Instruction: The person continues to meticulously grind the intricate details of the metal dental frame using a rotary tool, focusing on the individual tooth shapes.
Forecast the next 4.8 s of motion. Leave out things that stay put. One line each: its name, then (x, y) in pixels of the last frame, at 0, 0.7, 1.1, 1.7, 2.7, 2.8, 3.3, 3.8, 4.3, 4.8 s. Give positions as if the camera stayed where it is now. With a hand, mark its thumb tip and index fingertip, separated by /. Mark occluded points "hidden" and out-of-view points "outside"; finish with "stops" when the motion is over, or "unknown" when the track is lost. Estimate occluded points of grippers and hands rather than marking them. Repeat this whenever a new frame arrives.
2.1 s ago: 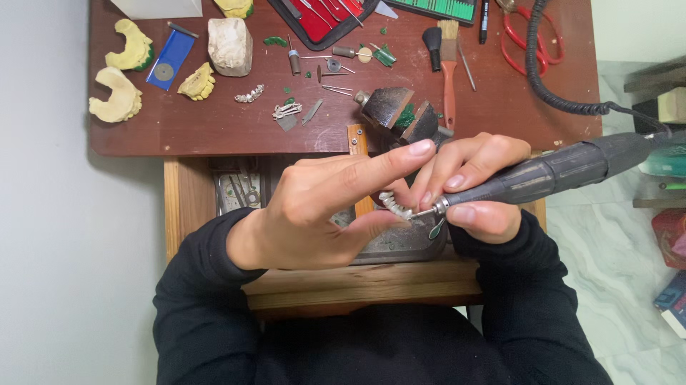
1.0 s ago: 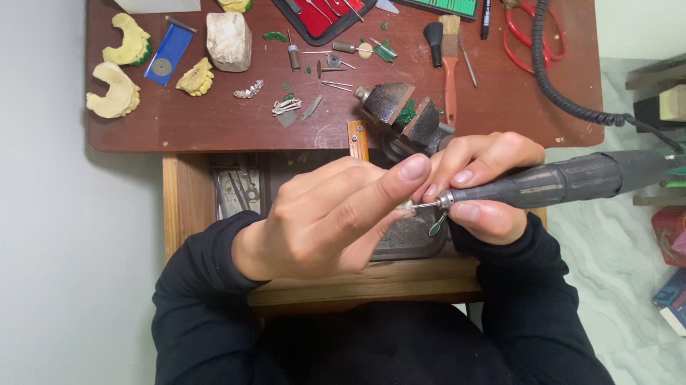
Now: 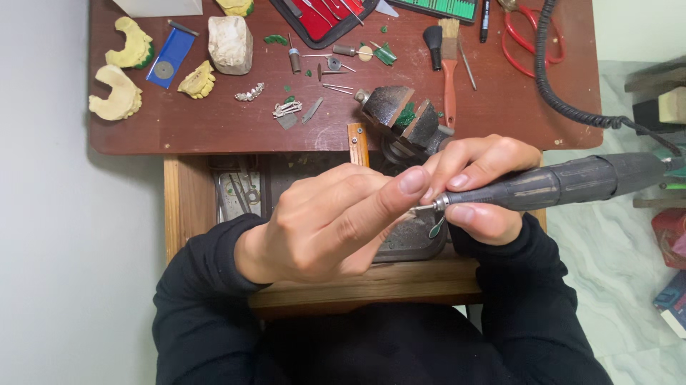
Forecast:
dark gray rotary tool: (547, 185) (547, 186) (549, 187) (542, 190) (534, 188) (536, 187) (563, 204) (566, 183) (567, 186) (566, 176)
silver metal dental frame: hidden hidden hidden (416, 213) (413, 206) (416, 206) (416, 190) (415, 189) (421, 189) (421, 193)
left hand: (413, 198)/(408, 181) (394, 200)/(408, 182) (416, 218)/(422, 200) (413, 223)/(410, 219) (410, 217)/(407, 211) (414, 220)/(409, 213) (419, 197)/(409, 178) (420, 197)/(416, 182) stops
right hand: (449, 207)/(460, 188) (447, 208)/(459, 190) (452, 207)/(458, 185) (469, 217)/(473, 191) (457, 212)/(463, 188) (463, 208)/(469, 183) (469, 208)/(488, 185) (469, 192)/(480, 169) (476, 197)/(487, 174) (472, 192)/(481, 170)

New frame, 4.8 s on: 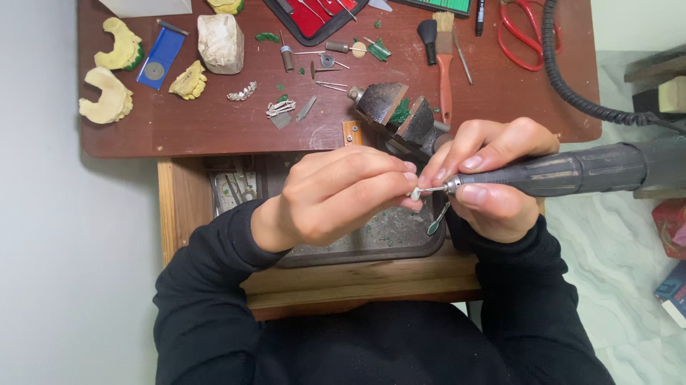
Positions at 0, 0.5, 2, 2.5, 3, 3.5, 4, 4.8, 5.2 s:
dark gray rotary tool: (563, 174) (564, 177) (554, 167) (548, 164) (544, 163) (540, 163) (538, 166) (547, 167) (556, 173)
silver metal dental frame: (415, 194) (416, 201) (414, 216) (414, 217) (413, 218) (411, 221) (411, 224) (414, 217) (414, 218)
left hand: (416, 199)/(413, 180) (403, 203)/(416, 187) (415, 220)/(416, 199) (414, 219)/(416, 200) (412, 220)/(414, 202) (410, 221)/(410, 203) (405, 222)/(412, 208) (415, 222)/(412, 200) (413, 220)/(412, 202)
right hand: (467, 191)/(476, 168) (466, 201)/(472, 178) (461, 210)/(462, 184) (462, 207)/(461, 181) (458, 207)/(458, 184) (455, 208)/(455, 185) (460, 211)/(456, 186) (468, 205)/(465, 181) (458, 213)/(464, 187)

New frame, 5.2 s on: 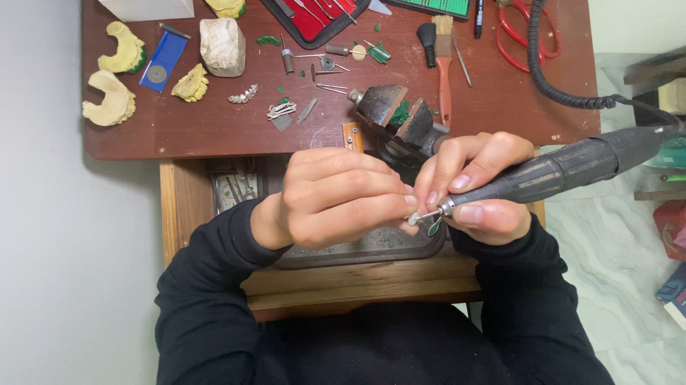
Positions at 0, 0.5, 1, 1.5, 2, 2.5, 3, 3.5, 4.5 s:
dark gray rotary tool: (552, 173) (555, 177) (562, 206) (560, 208) (559, 207) (556, 204) (550, 198) (562, 190) (563, 189)
silver metal dental frame: (413, 218) (413, 215) (410, 201) (409, 198) (408, 198) (408, 199) (409, 201) stops
left hand: (412, 220)/(411, 202) (410, 220)/(412, 199) (417, 206)/(399, 191) (415, 203)/(400, 191) (418, 203)/(401, 191) (415, 204)/(402, 193) (418, 206)/(400, 191) (414, 205)/(403, 191) (412, 211)/(409, 193)
right hand: (457, 213)/(462, 187) (458, 210)/(463, 185) (463, 205)/(479, 188) (449, 203)/(465, 187) (447, 201)/(463, 185) (447, 202)/(468, 184) (454, 202)/(471, 182) stops

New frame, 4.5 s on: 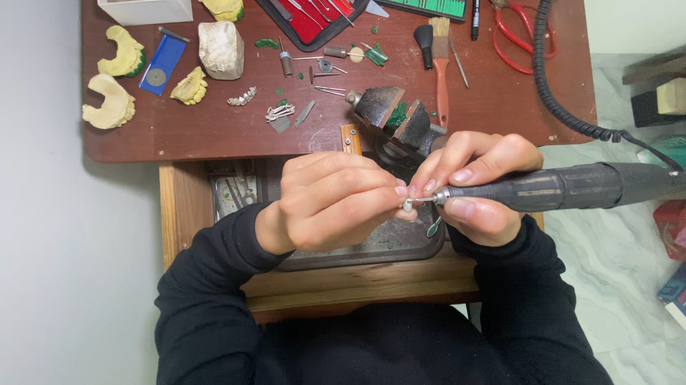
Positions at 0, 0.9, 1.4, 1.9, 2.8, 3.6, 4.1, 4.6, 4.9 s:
dark gray rotary tool: (557, 188) (560, 199) (561, 199) (561, 194) (560, 185) (562, 188) (552, 176) (535, 162) (529, 157)
silver metal dental frame: (407, 204) (411, 212) (412, 214) (413, 217) (413, 217) (414, 223) stops
left hand: (408, 211)/(405, 193) (404, 214)/(406, 199) (399, 214)/(407, 201) (404, 221)/(407, 204) (404, 224)/(409, 204) (409, 229)/(412, 209) stops
right hand: (452, 204)/(462, 182) (456, 210)/(467, 193) (458, 212)/(467, 195) (464, 212)/(471, 191) (458, 210)/(464, 190) (462, 218)/(469, 194) (461, 219)/(461, 192) (466, 211)/(458, 189) (456, 208)/(453, 187)

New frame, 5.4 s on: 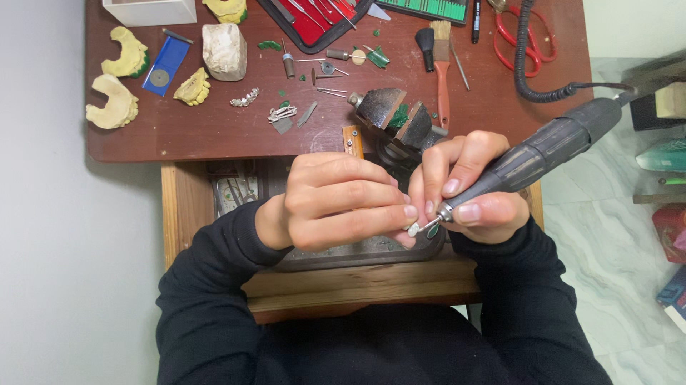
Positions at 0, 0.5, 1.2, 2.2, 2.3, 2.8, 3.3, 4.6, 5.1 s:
dark gray rotary tool: (530, 158) (523, 159) (524, 161) (519, 161) (519, 161) (522, 165) (524, 165) (554, 185) (555, 185)
left hand: (411, 232)/(412, 212) (411, 226)/(407, 211) (406, 225)/(406, 214) (384, 224)/(408, 218) (400, 223)/(407, 213) (402, 223)/(407, 210) (405, 224)/(406, 210) (409, 225)/(407, 209) (415, 224)/(407, 208)
right hand: (463, 214)/(454, 192) (459, 207)/(452, 186) (461, 210)/(452, 188) (460, 216)/(449, 195) (458, 209)/(449, 187) (460, 211)/(452, 189) (460, 209)/(454, 188) (459, 215)/(463, 192) (465, 213)/(469, 192)

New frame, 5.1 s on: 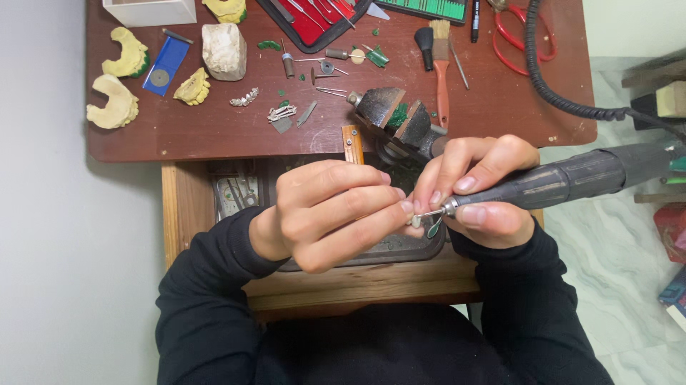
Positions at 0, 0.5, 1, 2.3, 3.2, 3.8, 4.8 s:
dark gray rotary tool: (553, 183) (553, 177) (566, 206) (547, 190) (560, 237) (558, 274) (552, 270)
left hand: (414, 222)/(406, 206) (403, 221)/(411, 204) (393, 215)/(410, 201) (390, 223)/(407, 214) (402, 229)/(397, 200) (405, 226)/(407, 204) (410, 236)/(403, 210)
right hand: (464, 210)/(468, 190) (470, 206)/(470, 185) (471, 222)/(482, 198) (458, 222)/(462, 199) (465, 231)/(489, 209) (454, 242)/(484, 231) (449, 236)/(475, 227)

